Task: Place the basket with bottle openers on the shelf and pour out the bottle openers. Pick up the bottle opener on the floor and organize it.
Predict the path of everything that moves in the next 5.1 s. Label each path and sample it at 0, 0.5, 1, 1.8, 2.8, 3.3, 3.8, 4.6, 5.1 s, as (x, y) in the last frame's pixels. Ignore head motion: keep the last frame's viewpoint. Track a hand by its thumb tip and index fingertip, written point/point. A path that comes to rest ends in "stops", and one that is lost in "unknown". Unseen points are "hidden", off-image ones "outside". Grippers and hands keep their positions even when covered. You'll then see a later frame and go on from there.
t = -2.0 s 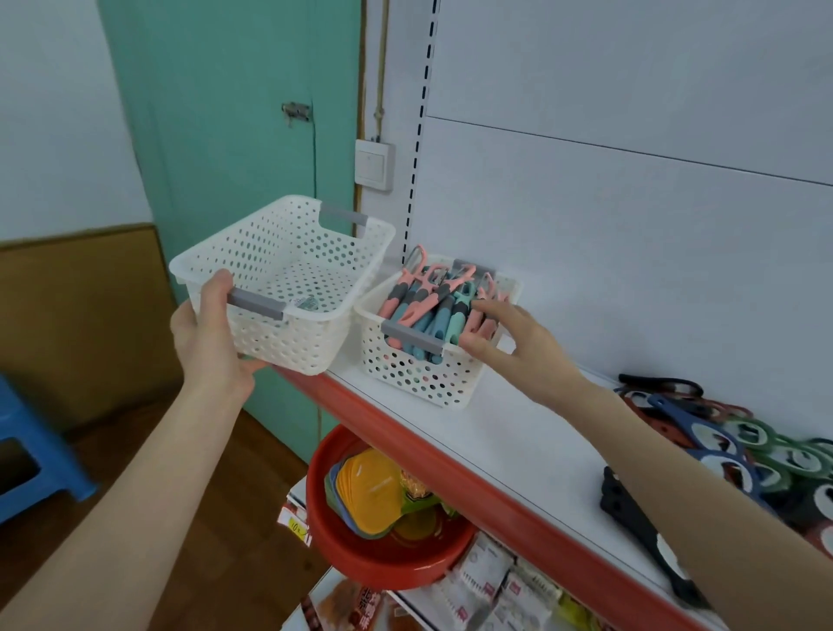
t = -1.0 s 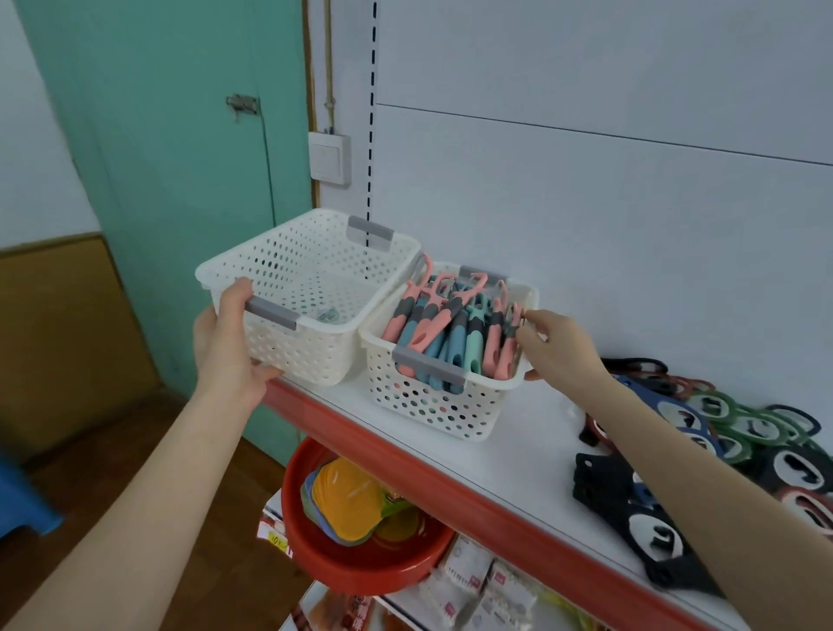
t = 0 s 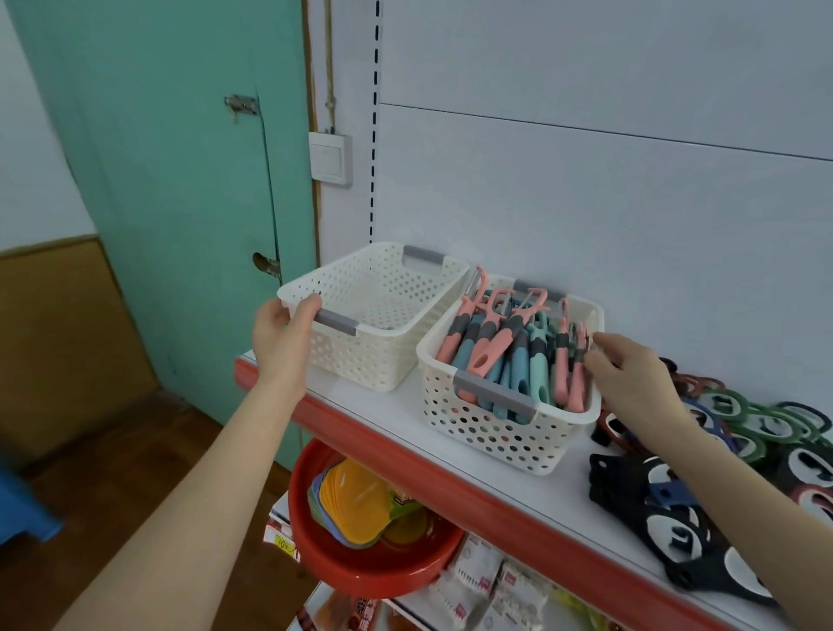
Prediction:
white basket of pink and teal peelers: (512, 375) (498, 368) (490, 360) stops
left hand: (315, 296)/(300, 293) (317, 298)/(308, 292) (318, 293)/(296, 291) outside outside outside outside outside outside
right hand: (594, 348)/(581, 335) (579, 335)/(569, 351) (573, 332)/(561, 333) outside outside outside outside outside outside

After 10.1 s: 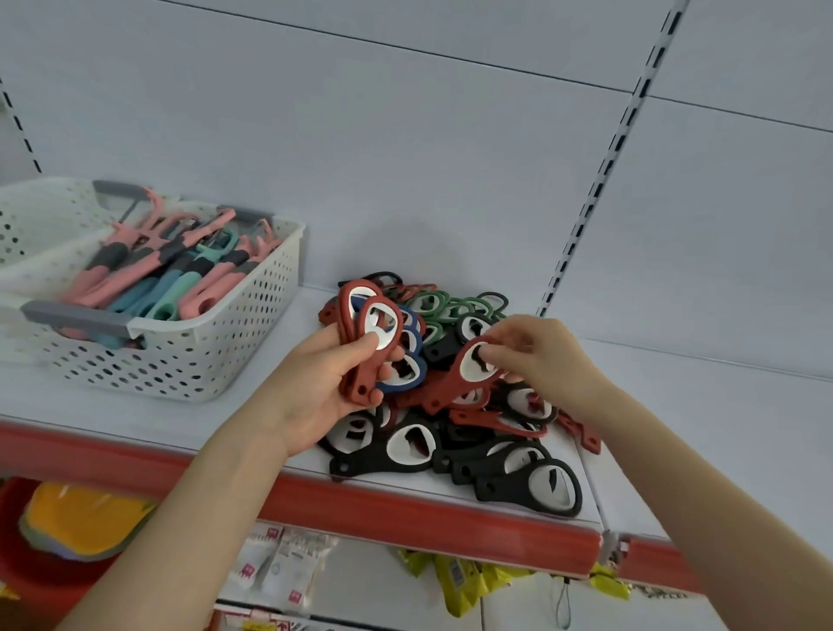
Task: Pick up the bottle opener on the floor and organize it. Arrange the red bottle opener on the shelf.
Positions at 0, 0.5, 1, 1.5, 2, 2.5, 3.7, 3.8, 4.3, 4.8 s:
red bottle opener stack: (367, 338) (399, 348) (406, 359) (384, 350) (436, 378) (392, 359) (410, 349) (462, 363) (632, 356) (793, 395)
left hand: (383, 335)/(402, 330) (418, 366)/(428, 342) (432, 370)/(448, 354) (404, 368)/(421, 341) (455, 383)/(467, 369) (410, 358)/(431, 348) (441, 343)/(451, 330) (495, 364)/(497, 350) (672, 354)/(645, 323) outside/(764, 355)
right hand: (476, 348)/(479, 344) (453, 325)/(461, 342) (437, 337)/(434, 351) (464, 368)/(472, 365) (469, 336)/(466, 341) (486, 365)/(484, 369) (523, 326)/(505, 319) (513, 326)/(500, 317) (671, 395)/(636, 393) (826, 444)/(791, 419)

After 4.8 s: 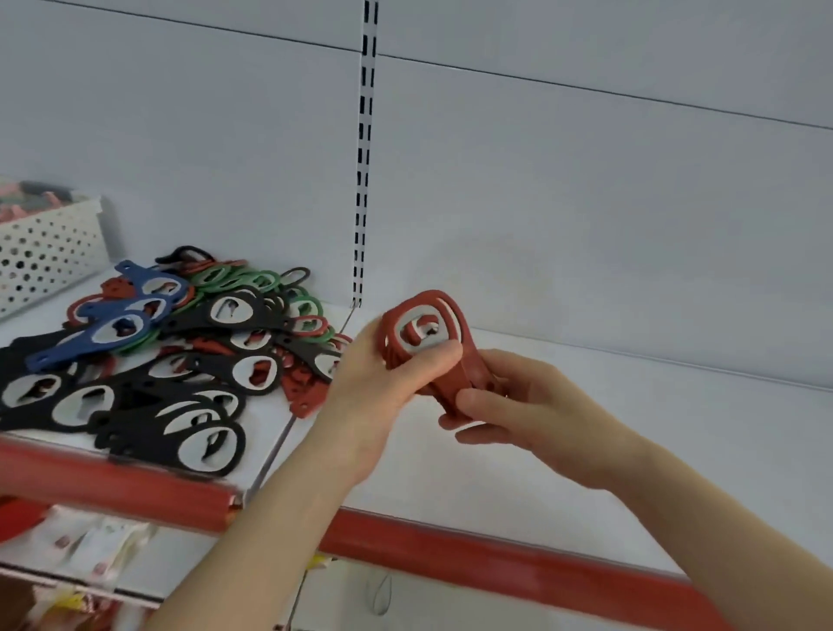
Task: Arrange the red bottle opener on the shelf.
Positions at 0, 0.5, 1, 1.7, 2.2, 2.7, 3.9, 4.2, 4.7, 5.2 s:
red bottle opener stack: (435, 349) (491, 426) (504, 420) (502, 419) (476, 380) (470, 392) (832, 417) outside outside outside
left hand: (464, 354)/(439, 311) (488, 427)/(483, 391) (488, 419)/(482, 361) (484, 411)/(490, 356) (478, 374)/(475, 328) (476, 369)/(477, 340) (817, 390)/(804, 395) outside (807, 425)/(751, 398) outside/(744, 403)
right hand: (454, 399)/(434, 374) (504, 450)/(498, 382) (497, 431)/(503, 380) (490, 433)/(489, 395) (475, 417)/(474, 386) (464, 420)/(462, 397) outside outside outside outside

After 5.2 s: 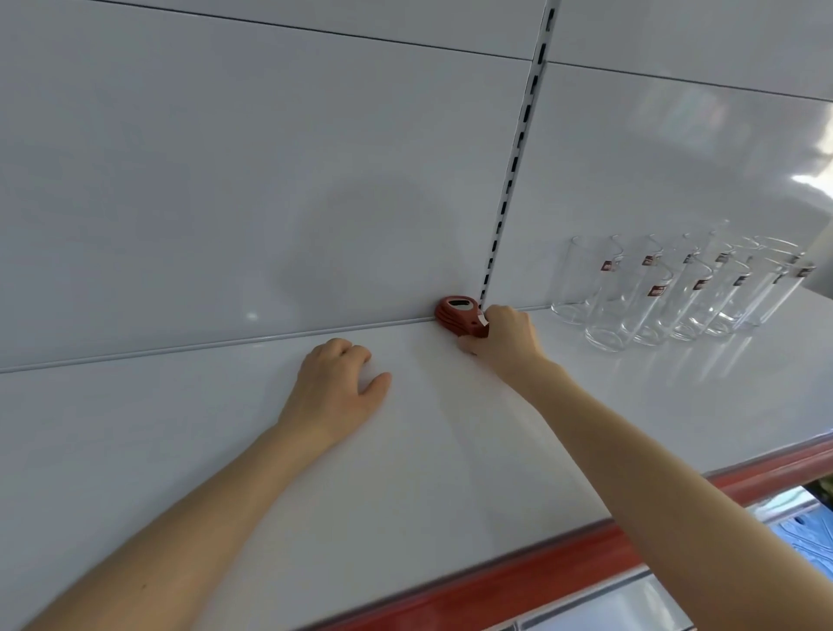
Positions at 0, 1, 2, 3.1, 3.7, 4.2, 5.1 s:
left hand: (389, 375)/(364, 359) (387, 372)/(364, 359) (389, 372)/(366, 360) (388, 370)/(366, 358) (389, 368)/(367, 355) (382, 361)/(367, 347) outside
right hand: (465, 340)/(490, 338) (465, 346)/(474, 328) (443, 315)/(468, 312) (448, 315)/(481, 326) (473, 345)/(481, 335) (471, 334)/(483, 311) outside

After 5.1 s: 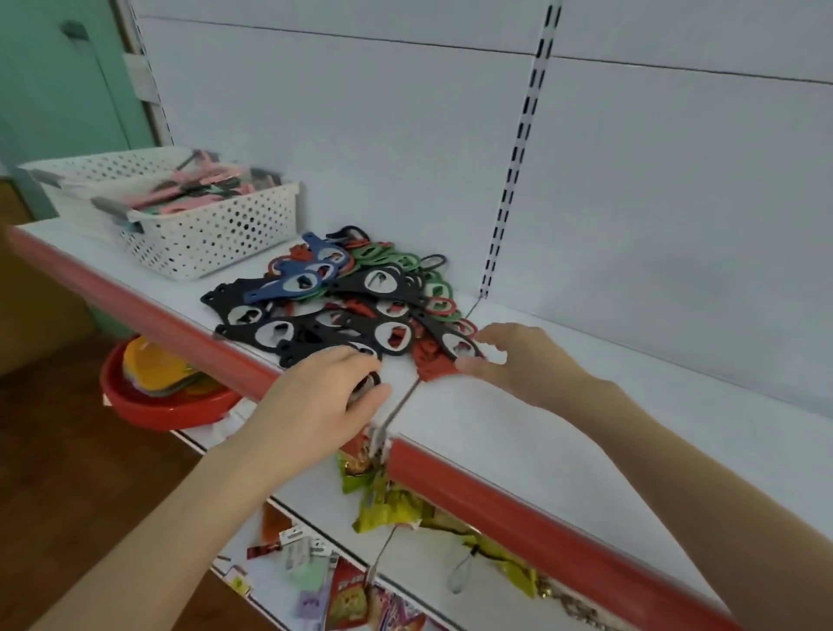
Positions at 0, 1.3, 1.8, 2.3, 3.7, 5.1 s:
small bunch of red bottle openers: hidden (387, 302) (399, 302) (366, 313) (362, 329) (368, 330)
single red bottle opener: hidden hidden hidden (441, 311) (450, 322) (425, 296)
left hand: (395, 375)/(392, 349) (391, 319)/(401, 301) (419, 291)/(415, 296) (373, 315)/(375, 270) (351, 280)/(363, 269) (361, 275)/(385, 273)
right hand: (453, 358)/(470, 342) (454, 324)/(461, 325) (482, 277)/(478, 271) (439, 344)/(471, 342) (474, 346)/(482, 356) (444, 255)/(426, 257)

